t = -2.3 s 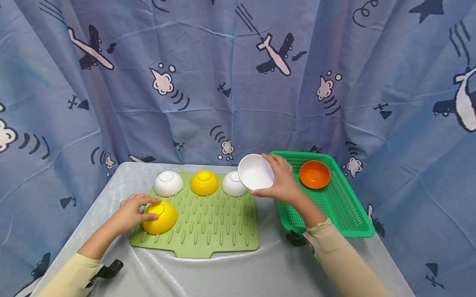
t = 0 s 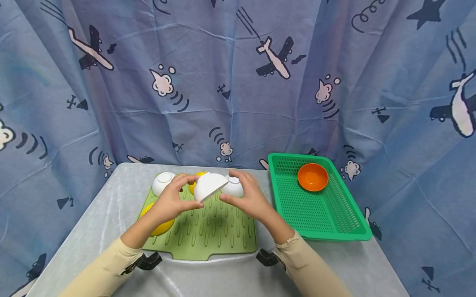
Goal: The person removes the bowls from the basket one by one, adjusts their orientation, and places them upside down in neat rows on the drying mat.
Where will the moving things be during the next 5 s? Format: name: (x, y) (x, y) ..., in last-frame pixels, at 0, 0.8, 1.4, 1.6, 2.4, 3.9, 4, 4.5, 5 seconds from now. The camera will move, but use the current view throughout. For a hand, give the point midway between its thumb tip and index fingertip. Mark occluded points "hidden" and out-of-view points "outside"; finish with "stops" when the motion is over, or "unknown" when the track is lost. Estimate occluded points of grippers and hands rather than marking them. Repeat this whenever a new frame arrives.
white bowl: (210, 186) (210, 192) (203, 196) (201, 199) (197, 207) (198, 213) stops
left hand: (211, 191) (207, 190) (203, 195) (200, 197) (199, 205) (209, 206) stops
right hand: (232, 183) (226, 190) (219, 196) (217, 198) (214, 207) (214, 213) (214, 213) (220, 198) (270, 163)

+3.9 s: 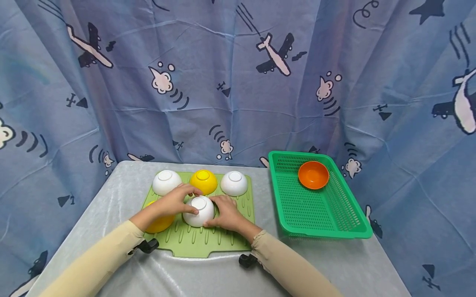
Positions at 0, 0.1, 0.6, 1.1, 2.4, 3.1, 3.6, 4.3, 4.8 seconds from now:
orange bowl: (313, 175) (313, 175) (313, 175) (313, 175) (311, 175) (311, 176) (311, 172) (308, 161) (296, 167)
right hand: (214, 211) (214, 211) (220, 197) (270, 161) (319, 173) (322, 176) (321, 172) (319, 161) (307, 168)

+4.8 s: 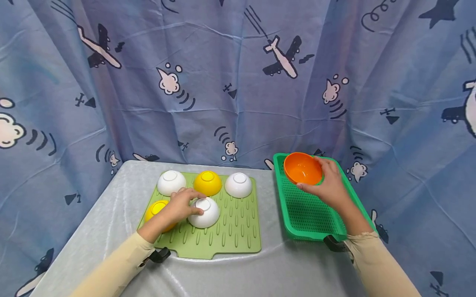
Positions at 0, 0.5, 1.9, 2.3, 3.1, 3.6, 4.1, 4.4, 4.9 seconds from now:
orange bowl: (303, 170) (281, 185) (245, 203) (244, 207) (242, 207) stops
left hand: (213, 205) (214, 205) (233, 201) (238, 208) (237, 209) (237, 209) (237, 211) (233, 209) (236, 202)
right hand: (313, 171) (291, 185) (257, 204) (256, 208) (254, 209) (259, 201) (255, 206) stops

